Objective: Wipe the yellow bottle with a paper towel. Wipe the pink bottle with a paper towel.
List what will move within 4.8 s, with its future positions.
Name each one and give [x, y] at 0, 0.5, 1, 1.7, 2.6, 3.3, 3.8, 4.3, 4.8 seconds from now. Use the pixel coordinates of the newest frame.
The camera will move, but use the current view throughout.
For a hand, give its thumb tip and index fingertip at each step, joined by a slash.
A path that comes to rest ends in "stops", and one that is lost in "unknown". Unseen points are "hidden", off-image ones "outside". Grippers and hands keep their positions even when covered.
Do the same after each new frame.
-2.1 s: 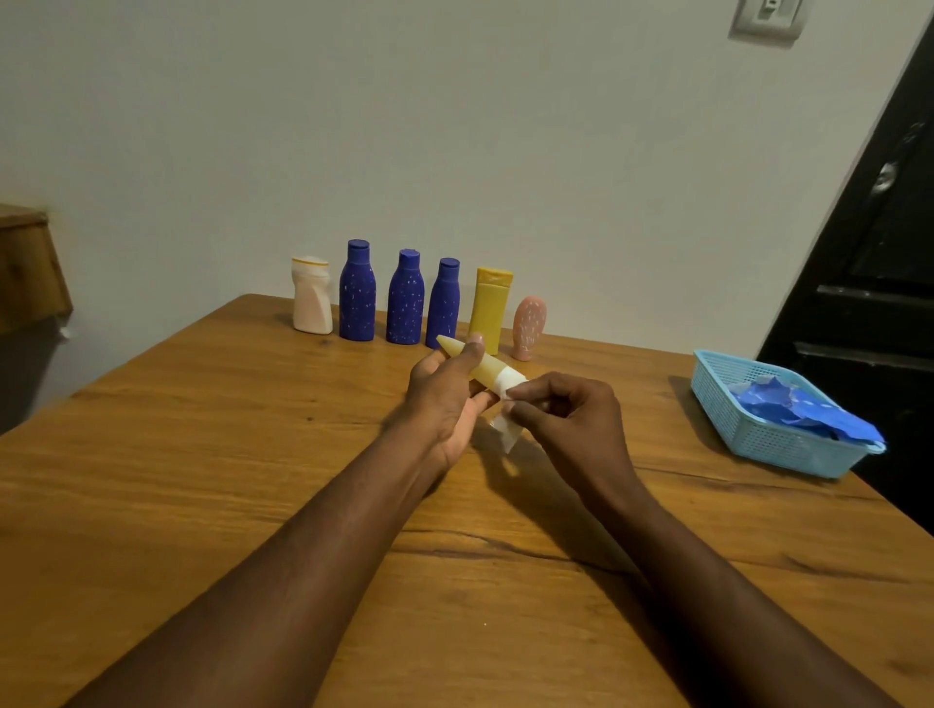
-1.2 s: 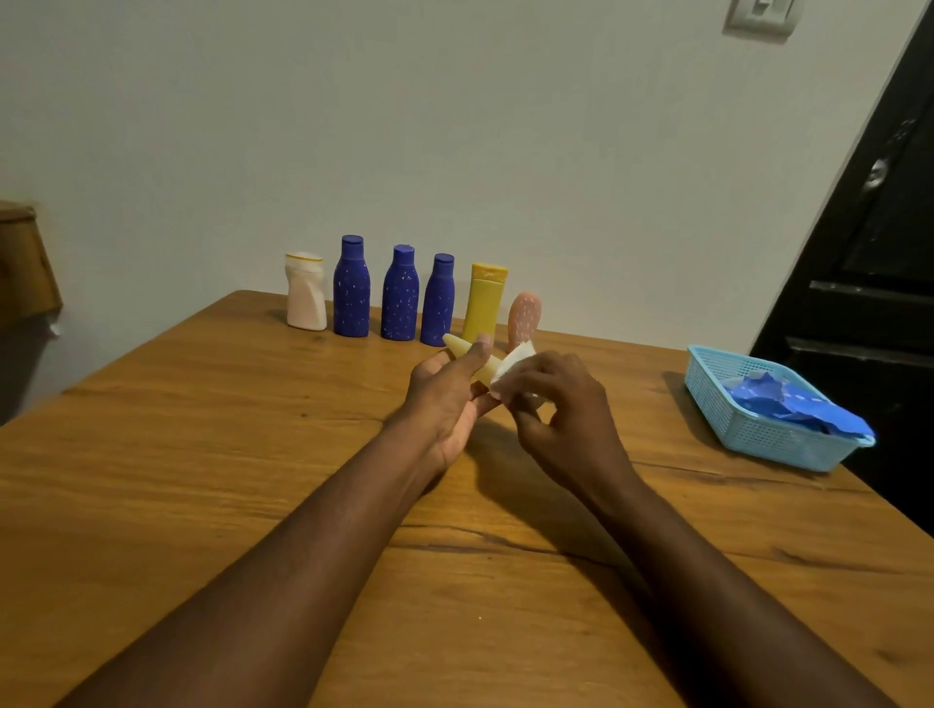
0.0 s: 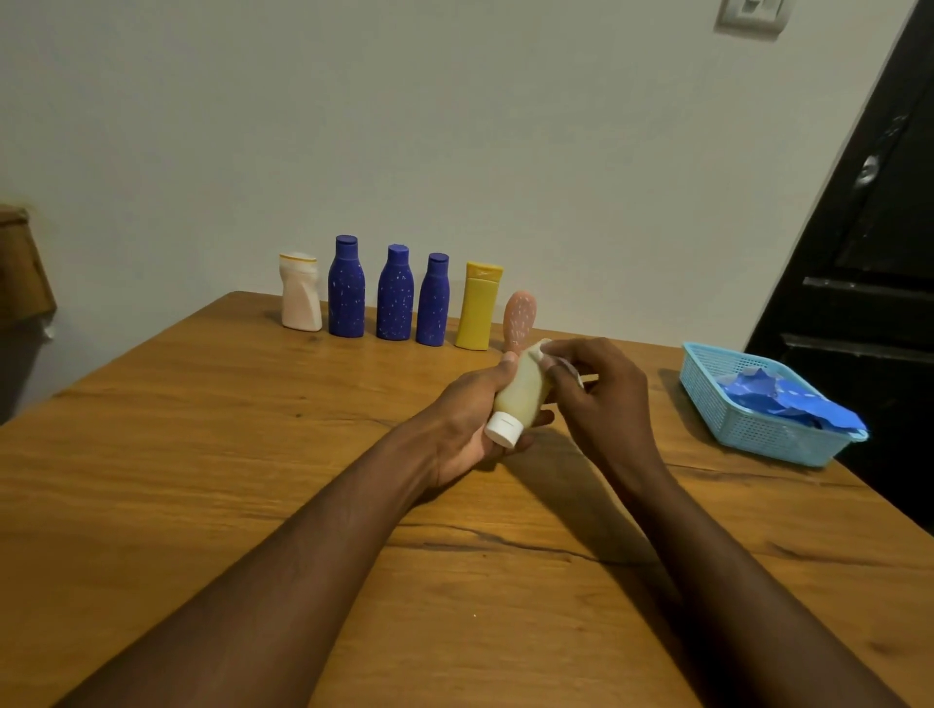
pale yellow squeeze bottle with white cap: [520, 396] [500, 388] [509, 388] [532, 394] [643, 373] [640, 386] stops
white paper towel: [546, 358] [514, 371] [535, 370] [545, 357] [671, 426] [661, 444] [670, 410] [551, 363] [546, 348]
left hand: [509, 357]/[524, 368] [485, 349]/[506, 365] [501, 355]/[503, 358] [524, 366]/[535, 364] [636, 352]/[640, 337] [632, 376]/[635, 352] [612, 370]/[610, 337] [522, 331]/[523, 298] [528, 301]/[527, 287]
right hand: [547, 359]/[543, 347] [511, 389]/[502, 374] [540, 371]/[536, 352] [556, 357]/[550, 347] [677, 401]/[673, 363] [673, 428]/[659, 381] [668, 408]/[677, 371] [548, 366]/[547, 361] [547, 351]/[551, 344]

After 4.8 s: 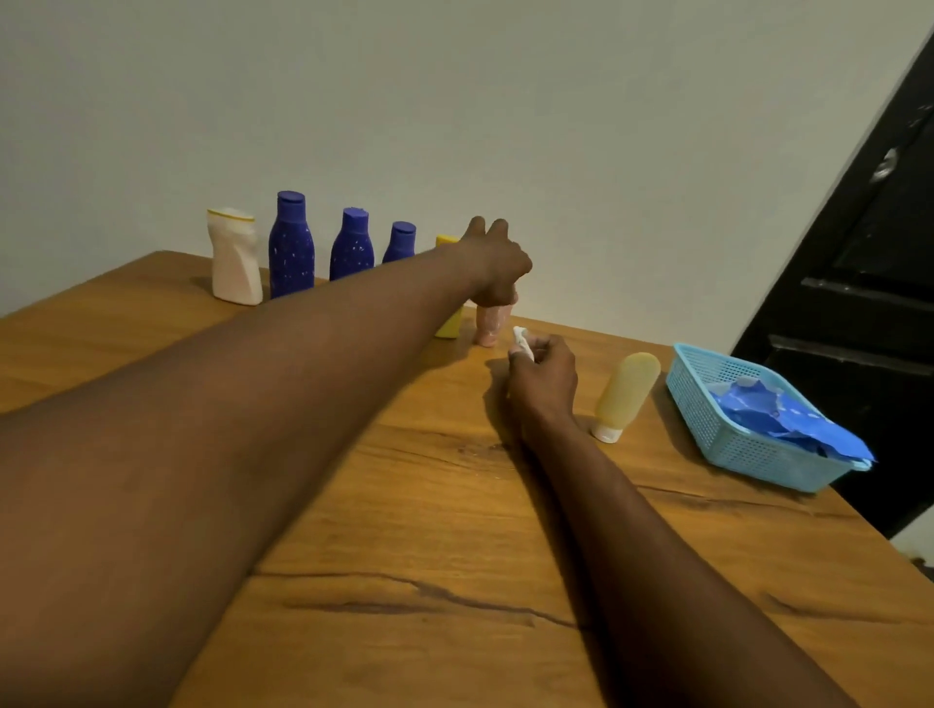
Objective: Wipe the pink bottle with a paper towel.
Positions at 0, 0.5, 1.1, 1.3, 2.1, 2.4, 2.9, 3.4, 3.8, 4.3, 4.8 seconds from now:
pink squeeze bottle: [492, 317] [495, 312] [466, 370] [455, 403] [427, 390] [420, 383] [402, 368] [410, 389] [418, 396] [407, 375] [413, 396]
white paper towel: [522, 343] [525, 342] [502, 400] [484, 435] [463, 386] [443, 325] [396, 381] [425, 373] [446, 363] [396, 426] [420, 350]
left hand: [506, 286]/[505, 269] [503, 278]/[506, 273] [483, 323]/[499, 289] [476, 354]/[488, 327] [424, 361]/[448, 361] [414, 345]/[445, 356] [394, 335]/[429, 351] [414, 348]/[442, 357] [425, 353]/[449, 361] [407, 340]/[432, 355] [415, 353]/[442, 359]
right hand: [522, 347]/[528, 338] [524, 345]/[531, 334] [496, 398]/[488, 396] [472, 438]/[469, 430] [470, 390]/[464, 370] [443, 345]/[441, 316] [396, 416]/[378, 381] [416, 395]/[404, 365] [441, 373]/[437, 348] [385, 434]/[366, 417] [414, 399]/[406, 358]

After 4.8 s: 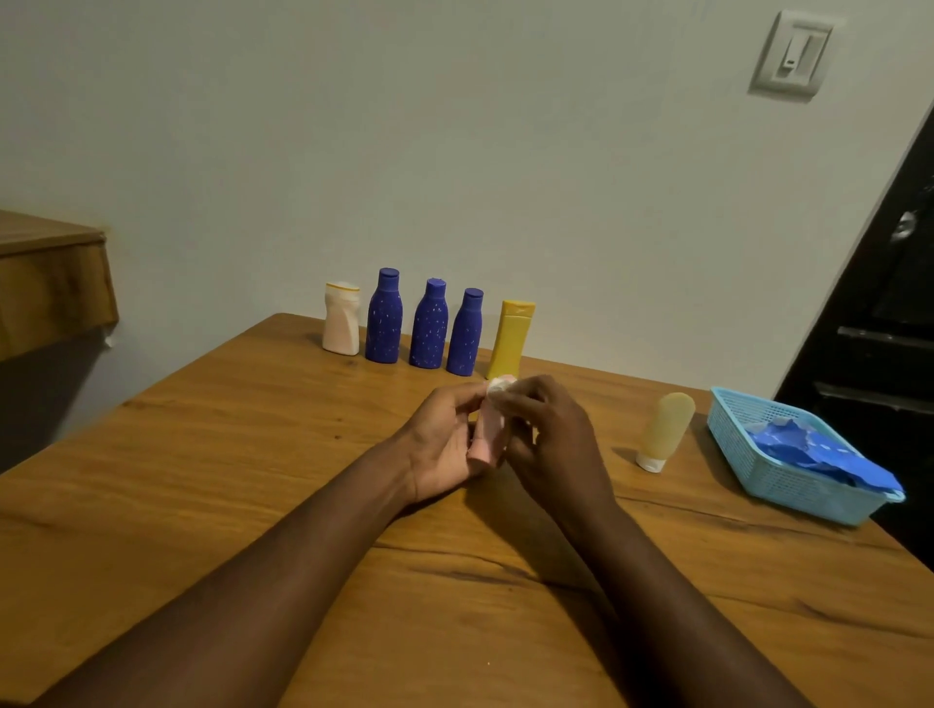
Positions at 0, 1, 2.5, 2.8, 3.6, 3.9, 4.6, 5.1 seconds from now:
pink squeeze bottle: [490, 425] [479, 405] [488, 424] [497, 426] [492, 422] [492, 401] [493, 402] [505, 423]
white paper towel: [501, 387] [471, 421] [500, 396] [511, 389] [509, 397] [478, 441] [493, 414] [525, 369]
left hand: [496, 389]/[513, 396] [475, 378]/[490, 391] [493, 390]/[507, 392] [501, 391]/[512, 395] [496, 386]/[508, 394] [492, 378]/[503, 390] [501, 387]/[508, 375] [520, 385]/[525, 384]
right hand: [496, 425]/[490, 393] [481, 443]/[465, 416] [498, 415]/[498, 386] [516, 411]/[509, 385] [506, 415]/[503, 398] [489, 440]/[475, 440] [483, 427]/[474, 411] [529, 397]/[522, 375]

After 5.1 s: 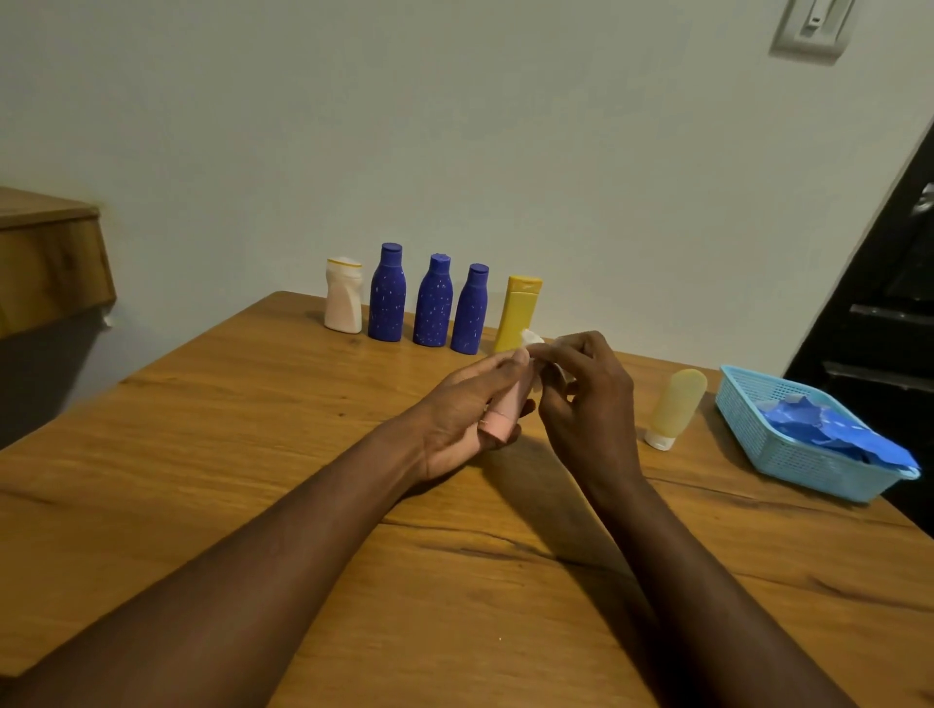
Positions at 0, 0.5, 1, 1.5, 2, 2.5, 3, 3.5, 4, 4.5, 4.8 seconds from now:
pink squeeze bottle: [511, 399] [514, 404] [496, 379] [500, 383] [477, 374] [517, 399] [497, 392] [510, 401] [514, 398] [499, 391] [501, 392]
white paper towel: [533, 343] [547, 365] [519, 402] [522, 382] [481, 394] [535, 365] [495, 379] [535, 362] [539, 353] [519, 390] [526, 378]
left hand: [527, 359]/[532, 359] [531, 379]/[535, 367] [494, 348]/[496, 360] [491, 354]/[490, 357] [464, 353]/[463, 343] [520, 356]/[532, 379] [493, 357]/[518, 370] [512, 370]/[525, 379] [515, 370]/[524, 379] [498, 364]/[506, 372] [498, 364]/[506, 370]
right hand: [537, 372]/[529, 349] [557, 363]/[547, 343] [525, 393]/[515, 377] [526, 370]/[525, 360] [485, 408]/[475, 396] [543, 365]/[542, 342] [512, 400]/[495, 378] [539, 378]/[537, 357] [548, 374]/[544, 352] [529, 393]/[521, 367] [541, 385]/[530, 361]

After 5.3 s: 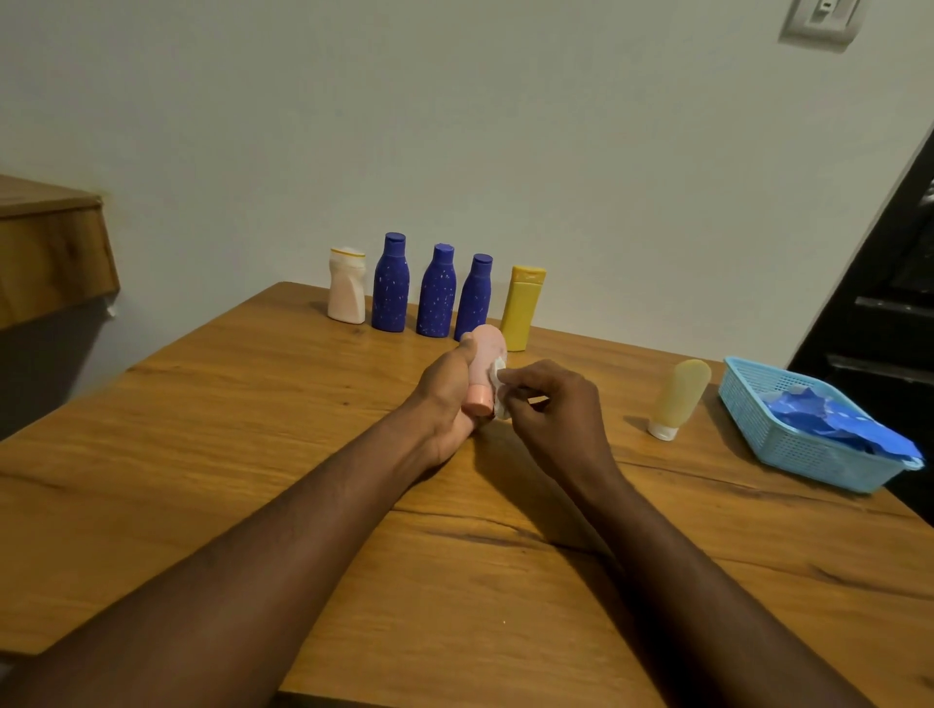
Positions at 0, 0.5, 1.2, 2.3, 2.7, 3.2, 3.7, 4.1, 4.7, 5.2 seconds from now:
pink squeeze bottle: [483, 369] [508, 386] [517, 388] [496, 379] [501, 382] [485, 372] [492, 375] [469, 363] [480, 366] [481, 369]
white paper towel: [501, 387] [516, 354] [540, 352] [498, 367] [520, 368] [480, 383] [510, 381] [469, 387] [484, 389] [504, 381]
left hand: [473, 344]/[480, 357] [500, 355]/[518, 356] [518, 361]/[530, 356] [498, 356]/[511, 360] [500, 356]/[515, 363] [479, 355]/[500, 366] [487, 357]/[491, 363] [477, 339]/[475, 358] [489, 341]/[482, 357] [491, 348]/[480, 355]
right hand: [510, 393]/[497, 368] [527, 383]/[517, 356] [549, 371]/[540, 350] [503, 399]/[493, 368] [528, 385]/[516, 361] [495, 412]/[477, 388] [507, 389]/[500, 366] [486, 410]/[465, 392] [492, 404]/[476, 386] [506, 394]/[493, 382]

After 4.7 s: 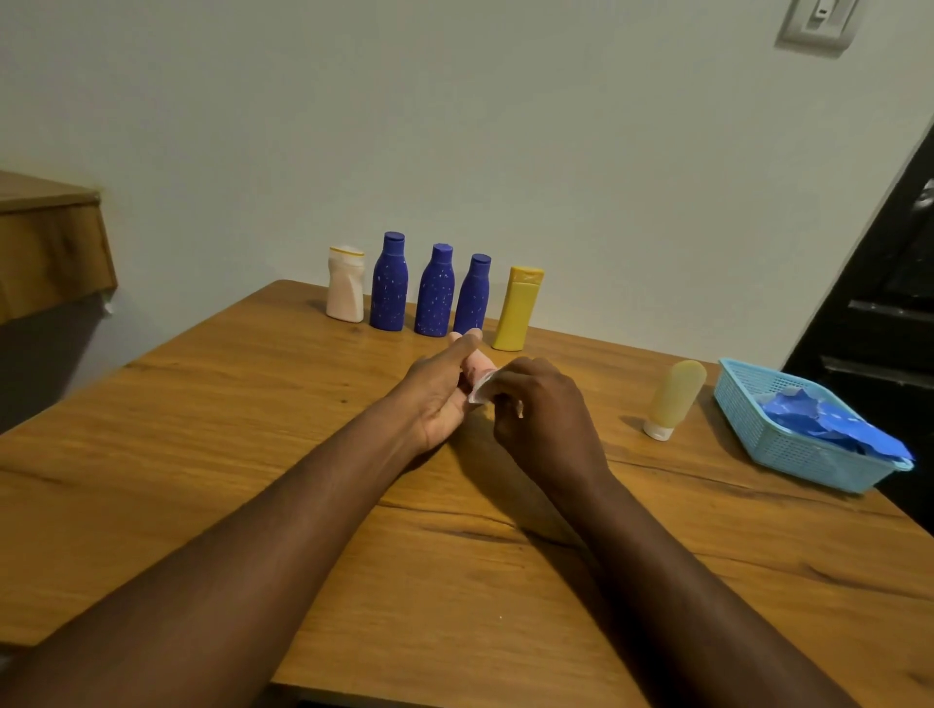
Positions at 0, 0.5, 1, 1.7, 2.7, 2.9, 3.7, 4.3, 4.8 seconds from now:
pink squeeze bottle: [477, 365] [478, 368] [483, 375] [480, 353] [490, 358] [482, 358] [468, 361] [501, 387] [481, 360]
white paper towel: [482, 387] [502, 380] [491, 368] [509, 380] [511, 380] [507, 388] [492, 395] [508, 367] [484, 374]
left hand: [486, 340]/[480, 355] [489, 347]/[478, 354] [489, 353]/[489, 354] [481, 348]/[476, 334] [485, 352]/[490, 343] [481, 345]/[485, 346] [457, 331]/[480, 347] [494, 354]/[514, 357] [481, 344]/[505, 356]
right hand: [489, 402]/[474, 384] [503, 392]/[490, 381] [502, 390]/[492, 365] [524, 380]/[507, 357] [521, 396]/[509, 377] [513, 397]/[498, 388] [505, 398]/[491, 384] [514, 378]/[506, 362] [489, 398]/[478, 376]

